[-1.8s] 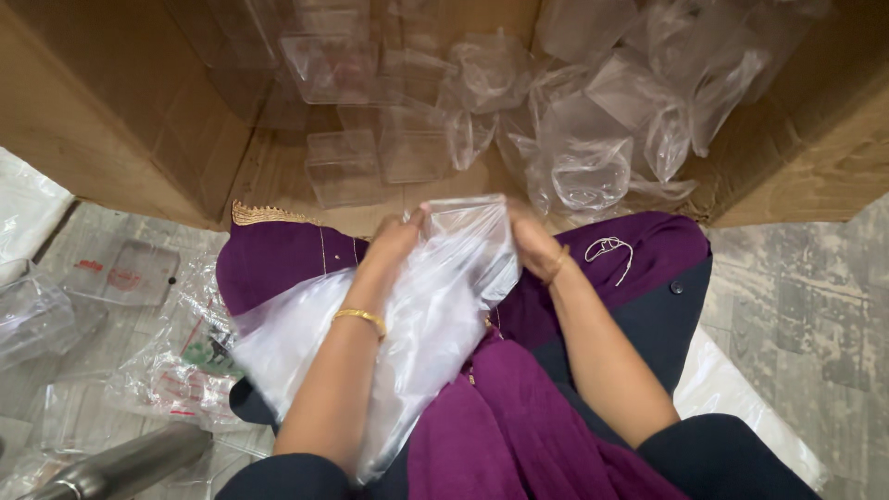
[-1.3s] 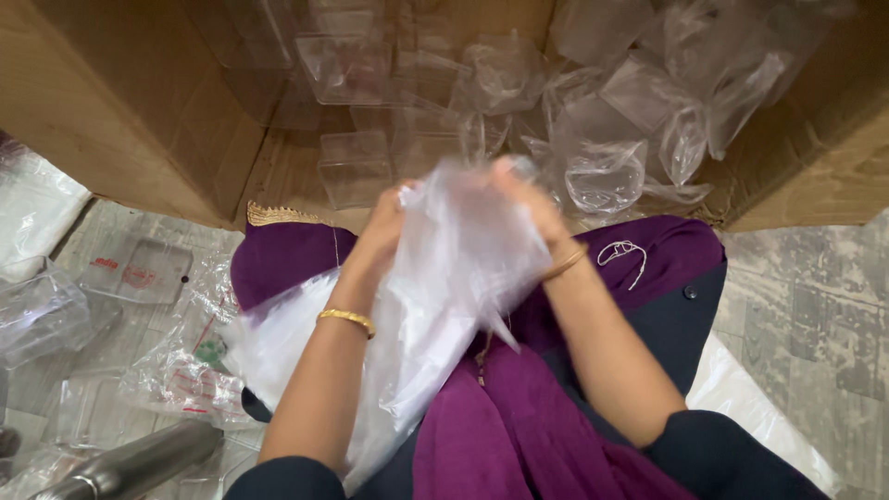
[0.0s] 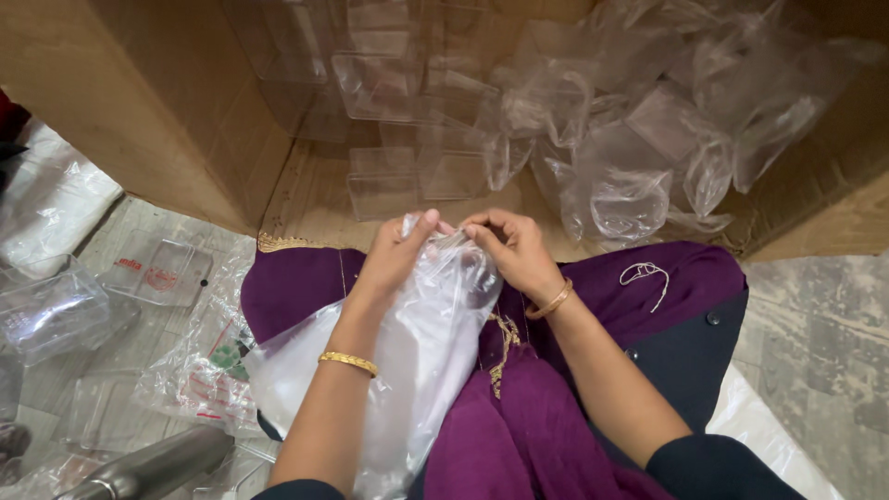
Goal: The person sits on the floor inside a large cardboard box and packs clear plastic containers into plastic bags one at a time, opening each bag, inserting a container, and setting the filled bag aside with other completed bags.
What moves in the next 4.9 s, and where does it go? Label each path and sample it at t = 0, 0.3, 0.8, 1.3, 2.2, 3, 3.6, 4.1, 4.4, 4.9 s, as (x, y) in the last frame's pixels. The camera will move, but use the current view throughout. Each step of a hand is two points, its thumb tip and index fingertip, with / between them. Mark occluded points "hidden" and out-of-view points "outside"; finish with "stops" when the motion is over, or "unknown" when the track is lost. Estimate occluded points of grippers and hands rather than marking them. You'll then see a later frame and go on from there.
bundle of clear plastic bags: (389, 354) (392, 354) (354, 336) (382, 346) (384, 351) (398, 331) (397, 336) (391, 336) (396, 332) (396, 319)
clear plastic bag: (451, 285) (440, 291) (413, 249) (462, 279) (481, 277) hidden hidden hidden hidden hidden
clear plastic container: (385, 182) (385, 182) (384, 176) (462, 238) (481, 250) hidden hidden hidden hidden hidden
clear plastic bag: hidden hidden hidden hidden hidden hidden (459, 261) (449, 254) (458, 263) (468, 244)
left hand: (434, 217)/(448, 235) (375, 211)/(380, 215) (339, 188)/(338, 192) (428, 205)/(435, 210) (471, 211)/(475, 208) (442, 188)/(465, 206) (453, 201)/(447, 217) (450, 188)/(452, 212) (400, 181)/(412, 193) (433, 180)/(426, 174)
right hand: (471, 231)/(464, 229) (483, 223)/(477, 244) (427, 181)/(414, 145) (499, 204)/(481, 212) (517, 198)/(498, 213) (488, 217)/(488, 194) (488, 225)/(486, 222) (469, 214)/(463, 215) (522, 205)/(515, 220) (501, 178)/(492, 142)

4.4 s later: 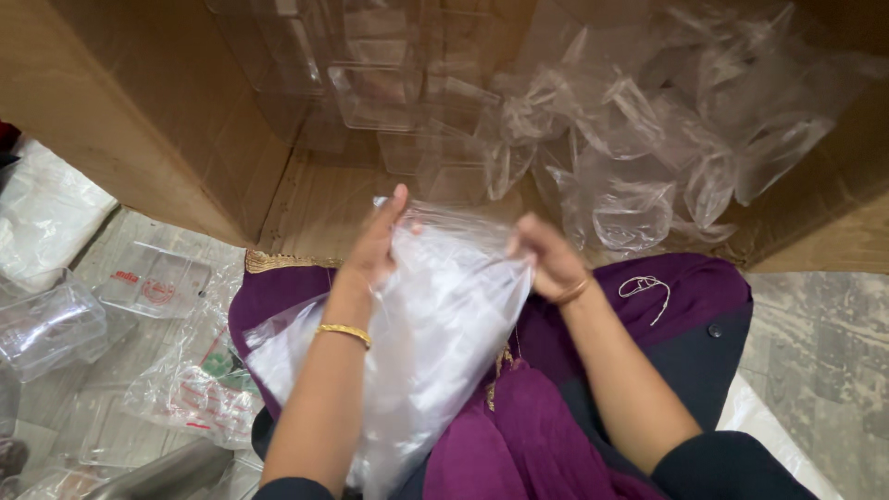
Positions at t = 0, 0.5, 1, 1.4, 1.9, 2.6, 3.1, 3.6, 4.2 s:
bundle of clear plastic bags: (396, 347) (396, 333) (397, 348) (406, 345) (361, 314) (406, 331) (387, 335) (388, 320) (362, 249)
clear plastic bag: (458, 278) (468, 256) (479, 287) (485, 286) (533, 317) (648, 41) outside stops
clear plastic container: (453, 169) (457, 177) (479, 246) (477, 261) (526, 317) (648, 49) (652, 29) stops
clear plastic bag: hidden hidden hidden hidden hidden hidden (447, 250) (428, 257) (388, 146)
left hand: (399, 194)/(411, 205) (433, 191)/(426, 184) (443, 218)/(443, 232) (442, 226)/(439, 234) (497, 171)/(464, 202) (429, 172)/(454, 188) (435, 196)/(440, 185) (356, 168)/(372, 178) (339, 110)/(335, 96)
right hand: (523, 220)/(516, 234) (502, 188)/(492, 152) (516, 216)/(506, 219) (510, 237)/(498, 237) (527, 234)/(478, 247) (650, 38)/(664, 19) (470, 201)/(465, 200) (485, 166)/(477, 184) (426, 97)/(402, 66)

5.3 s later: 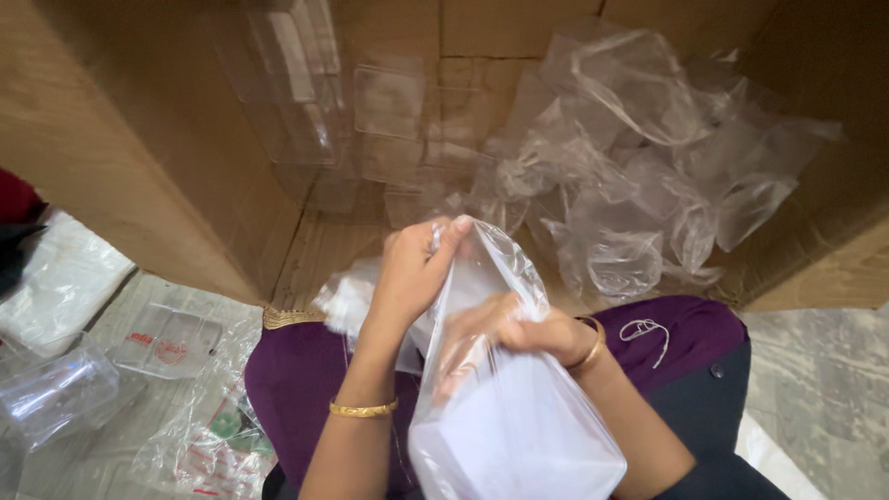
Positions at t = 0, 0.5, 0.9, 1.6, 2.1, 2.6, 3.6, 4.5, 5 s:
bundle of clear plastic bags: (375, 306) (488, 315) (481, 309) (460, 319) (424, 314) (424, 299) (466, 329) (473, 298) (449, 293)
clear plastic bag: (507, 382) (693, 130) (681, 117) (681, 117) (681, 117) (681, 117) (681, 117) hidden hidden
clear plastic container: (514, 424) (693, 130) (674, 117) (674, 117) (674, 117) (674, 117) (674, 117) hidden hidden
clear plastic bag: hidden hidden hidden (473, 283) (443, 260) (429, 239) (538, 234) (748, 81) (748, 81)
clear plastic container: (414, 206) (414, 206) (414, 206) (414, 206) (414, 206) (423, 204) (542, 233) (741, 88) (741, 88)
left hand: (466, 221)/(464, 246) (469, 221)/(494, 234) (469, 235)/(490, 228) (451, 258)/(446, 264) (391, 234)/(389, 241) (392, 199)/(393, 199) (484, 223)/(478, 224) (453, 225)/(458, 212) (435, 224)/(440, 211)
right hand: (513, 316)/(465, 332) (731, 128)/(743, 116) (501, 277)/(497, 266) (494, 264)/(487, 253) (527, 243)/(519, 236) (469, 201)/(463, 190) (646, 185)/(591, 185) (496, 236)/(490, 232) (477, 231)/(476, 223)

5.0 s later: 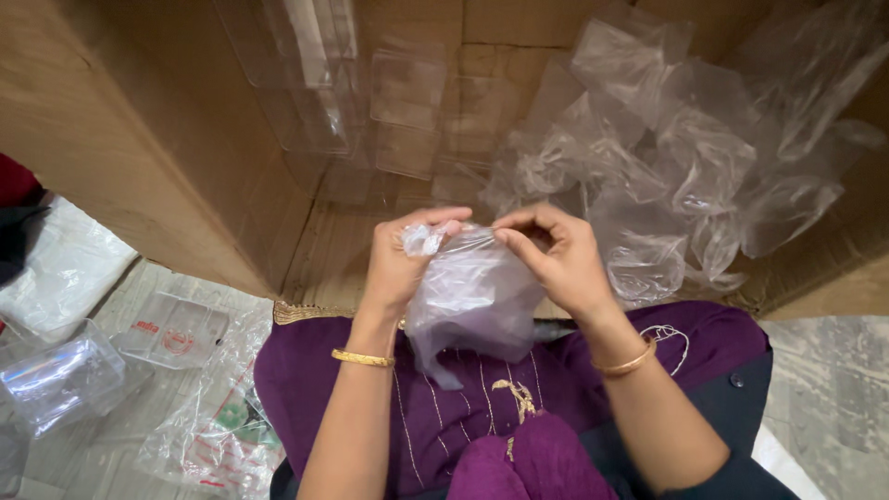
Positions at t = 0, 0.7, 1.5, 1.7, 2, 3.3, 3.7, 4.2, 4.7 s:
bundle of clear plastic bags: (469, 299) (357, 254) (346, 165) (377, 201) (387, 219) (462, 320) (450, 301) (432, 301) (429, 294)
clear plastic bag: (479, 264) (403, 196) (368, 85) (387, 112) (391, 150) (472, 220) (558, 176) (748, 80) (650, 74)
clear plastic container: (294, 39) (294, 39) (327, 23) (374, 83) (390, 122) (467, 192) (558, 177) (741, 87) (650, 81)
left hand: (457, 227)/(462, 212) (318, 124)/(302, 127) (278, 21)/(282, 11) (327, 66)/(335, 80) (337, 116)/(338, 117) (405, 122)/(408, 134) (487, 206)/(487, 188) (416, 213)/(428, 207) (401, 207)/(411, 202)
right hand: (501, 234)/(500, 226) (450, 107)/(446, 97) (433, 44)/(408, 17) (438, 86)/(413, 56) (422, 112)/(404, 83) (486, 170)/(439, 152) (669, 145)/(661, 142) (715, 95)/(787, 61) (529, 80)/(570, 28)

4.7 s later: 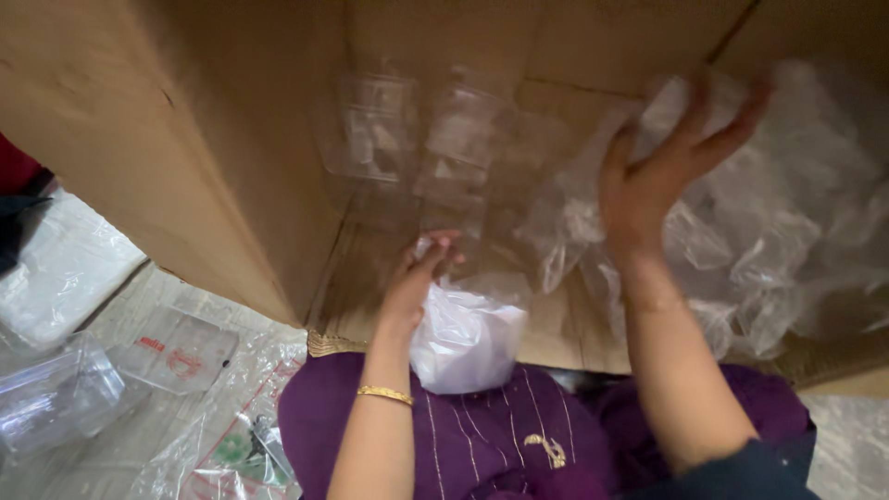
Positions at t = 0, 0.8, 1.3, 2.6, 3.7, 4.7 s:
bundle of clear plastic bags: (465, 337) (472, 349) (482, 365) (490, 392) (492, 392) (281, 416)
clear plastic container: (486, 271) (490, 261) (487, 274) (507, 310) (518, 320) (348, 372)
left hand: (444, 243)/(453, 238) (435, 242)/(450, 236) (436, 258)/(493, 273) (473, 280)/(510, 286) (472, 278)/(510, 287) (340, 379)/(363, 332)
right hand: (603, 133)/(662, 89) (514, 228)/(515, 204) (520, 318)/(531, 279) (527, 375)/(543, 264) (553, 316)/(538, 277) (491, 425)/(513, 361)

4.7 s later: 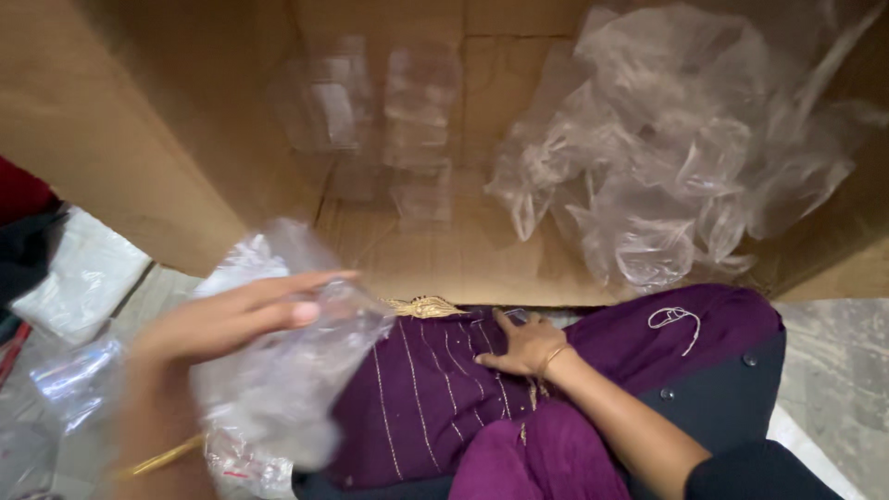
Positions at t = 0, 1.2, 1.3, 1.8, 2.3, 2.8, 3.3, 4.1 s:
bundle of clear plastic bags: (264, 354) (370, 343) (367, 343) (366, 343) (368, 345) (377, 341) (364, 360) (357, 357)
clear plastic container: (326, 319) (464, 278) (466, 280) (471, 279) (473, 288) (481, 284) (484, 286) (429, 226)
left hand: (309, 316)/(335, 283) (414, 254)/(460, 253) (417, 258)/(460, 256) (428, 257)/(468, 257) (434, 262)/(469, 264) (440, 259)/(456, 267) (450, 254)/(457, 242) (387, 225)/(387, 205)
right hand: (477, 365)/(497, 308) (497, 295)/(491, 261) (483, 306)/(493, 282) (484, 338)/(496, 226) (482, 348)/(487, 235) (493, 324)/(494, 229) (504, 334)/(507, 238) (440, 243)/(463, 193)

